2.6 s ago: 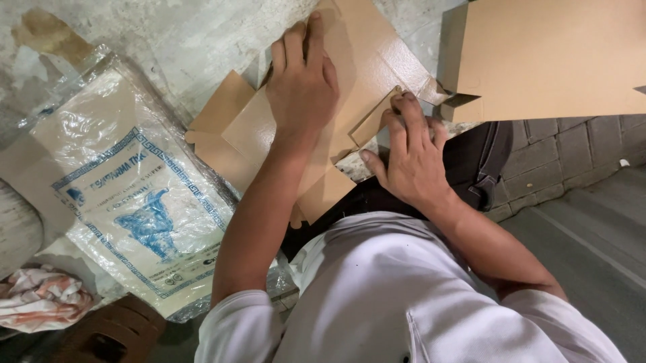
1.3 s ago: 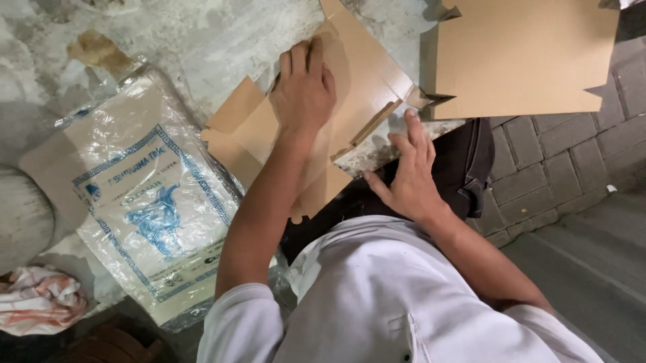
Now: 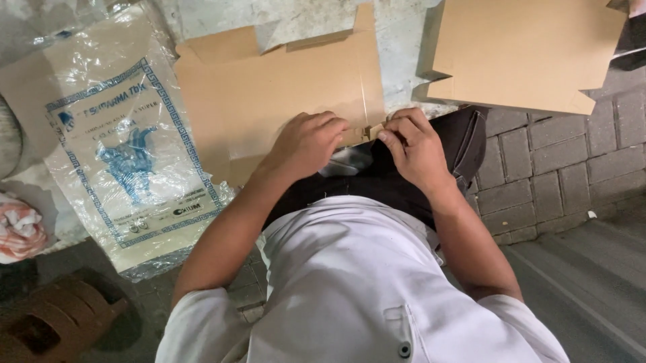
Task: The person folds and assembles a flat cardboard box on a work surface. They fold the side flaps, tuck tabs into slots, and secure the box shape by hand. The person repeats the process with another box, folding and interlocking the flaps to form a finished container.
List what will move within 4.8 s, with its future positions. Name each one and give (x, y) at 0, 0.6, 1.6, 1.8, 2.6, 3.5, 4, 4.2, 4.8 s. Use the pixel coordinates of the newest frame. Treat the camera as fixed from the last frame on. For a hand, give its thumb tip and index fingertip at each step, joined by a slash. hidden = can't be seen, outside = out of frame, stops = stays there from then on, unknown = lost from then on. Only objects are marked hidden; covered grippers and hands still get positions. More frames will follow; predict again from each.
brown cardboard box blank: (281, 99) (282, 92) (288, 99) (285, 102) (287, 87) (290, 85) (285, 86) (291, 85) (293, 85)
left hand: (341, 135)/(345, 131) (356, 135)/(359, 140) (359, 146)/(361, 143) (373, 166)/(362, 140) (352, 57)/(340, 6) (353, 57)/(340, 8) (316, 58)/(317, 55) (296, 58)/(289, 35) outside
right hand: (381, 131)/(386, 130) (391, 135)/(390, 130) (391, 119)/(408, 118) (412, 122)/(417, 111) (377, 5)/outside (359, 51)/(357, 8) (411, 104)/(412, 73) (406, 141)/(406, 118) (407, 142)/(412, 121)

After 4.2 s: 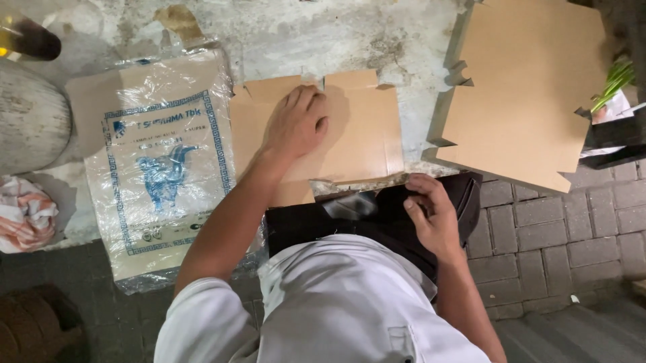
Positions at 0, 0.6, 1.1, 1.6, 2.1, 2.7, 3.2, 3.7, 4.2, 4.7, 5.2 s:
brown cardboard box blank: (316, 138) (316, 138) (300, 89) (284, 21) outside outside outside outside (307, 1) outside outside
left hand: (325, 118)/(322, 100) (359, 74)/(364, 74) outside (358, 56)/(374, 38) (333, 82)/(327, 75) (338, 65)/(333, 60) (345, 81)/(341, 67) (333, 64)/(336, 68) (342, 64)/(340, 64) (340, 57)/(337, 59) (340, 58)/(340, 59)
right hand: (411, 199)/(412, 180) (411, 200)/(416, 183) (524, 137)/(509, 123) (351, 62)/(344, 37) (351, 53)/(356, 47) (355, 55)/(360, 56) (362, 57)/(368, 56) (360, 51)/(368, 53) (366, 59)/(375, 60) (365, 63)/(374, 63) (353, 63)/(361, 62)

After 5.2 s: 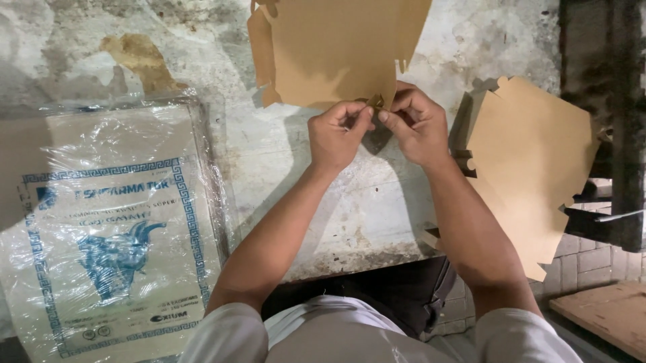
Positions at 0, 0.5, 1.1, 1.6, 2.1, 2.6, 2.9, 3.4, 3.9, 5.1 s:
brown cardboard box blank: (333, 38) (326, 39) (324, 42) (317, 44) (316, 45) (316, 46) (323, 46) (329, 46) (322, 51) (315, 54)
left hand: (371, 108)/(371, 110) (376, 111)/(379, 105) (375, 113)/(378, 111) (372, 112)/(377, 108) (370, 112)/(377, 107) (369, 112)/(377, 101) (364, 112)/(374, 96) (363, 116)/(369, 114) (365, 113)/(370, 103) (367, 126)/(367, 112)
right hand: (381, 113)/(390, 113) (381, 116)/(391, 117) (378, 120)/(388, 119) (380, 120)/(383, 117) (376, 122)/(382, 118) (377, 119)/(382, 113) (379, 117)/(387, 112) (373, 125)/(387, 94) (374, 116)/(383, 91) (371, 127)/(375, 86)

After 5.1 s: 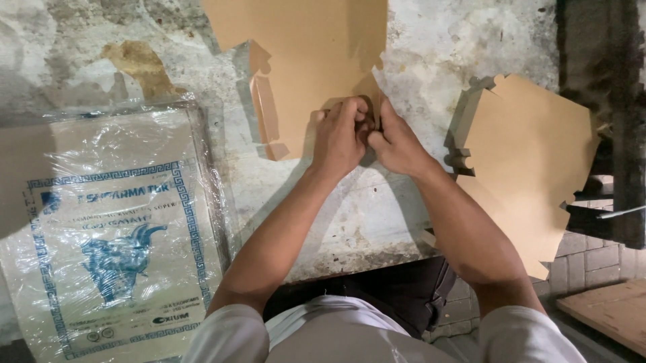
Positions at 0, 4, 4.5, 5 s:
brown cardboard box blank: (311, 55) (398, 43) (397, 45) (371, 29)
left hand: (365, 125)/(364, 111) (369, 96)/(347, 68) (367, 100)/(345, 69) (350, 92)/(326, 58)

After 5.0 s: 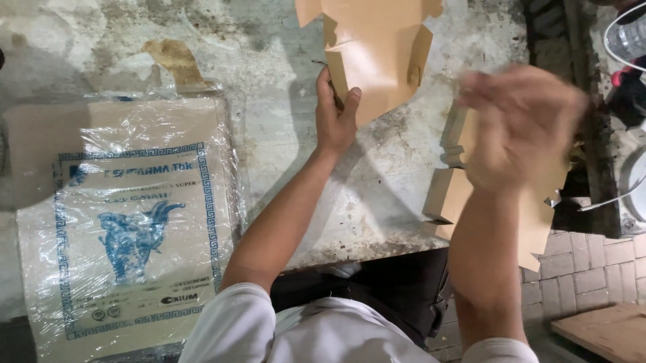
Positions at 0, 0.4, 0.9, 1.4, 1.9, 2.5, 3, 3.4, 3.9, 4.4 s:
brown cardboard box blank: (373, 40) (348, 16) (364, 34) (370, 37) (353, 30) (447, 39) (403, 32) (377, 35) (380, 36) (385, 40)
left hand: (356, 91)/(335, 65) (345, 78)/(320, 56) (342, 94)/(331, 75) (347, 97)/(341, 78) (344, 94)/(334, 70) (360, 96)/(368, 84) (352, 90)/(351, 84) (339, 92)/(339, 90) (343, 93)/(339, 94) (341, 96)/(340, 98)
right hand: (489, 105)/(527, 102) (351, 126)/(356, 115) (363, 109)/(362, 99) (360, 113)/(365, 98) (367, 99)/(375, 93) (367, 108)/(374, 105) (363, 109)/(364, 99) (359, 108)/(359, 97) (353, 118)/(351, 106) (354, 111)/(358, 101)

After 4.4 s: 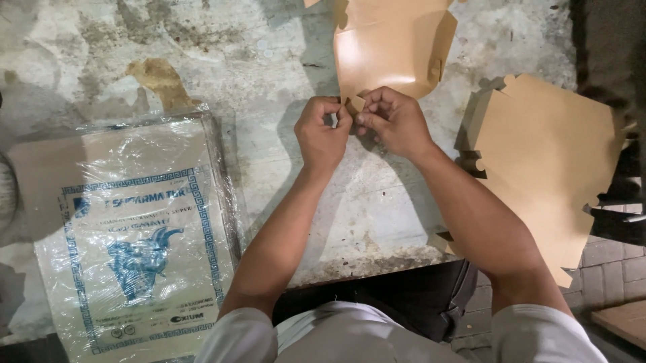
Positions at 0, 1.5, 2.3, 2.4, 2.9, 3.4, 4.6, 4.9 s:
brown cardboard box blank: (389, 38) (359, 51) (361, 59) (360, 60) (362, 56) (360, 50) (368, 58) (365, 55)
left hand: (340, 107)/(338, 110) (358, 117)/(359, 115) (342, 111)/(344, 119) (342, 110)/(345, 116) (347, 110)/(344, 106) (337, 95)/(313, 69) (339, 108)/(331, 108) (338, 101)/(315, 116)
right hand: (357, 118)/(361, 107) (389, 110)/(383, 100) (389, 109)/(394, 111) (388, 108)/(395, 110) (389, 107)/(397, 92) (413, 92)/(427, 49) (420, 92)/(417, 85) (419, 79)/(412, 67)

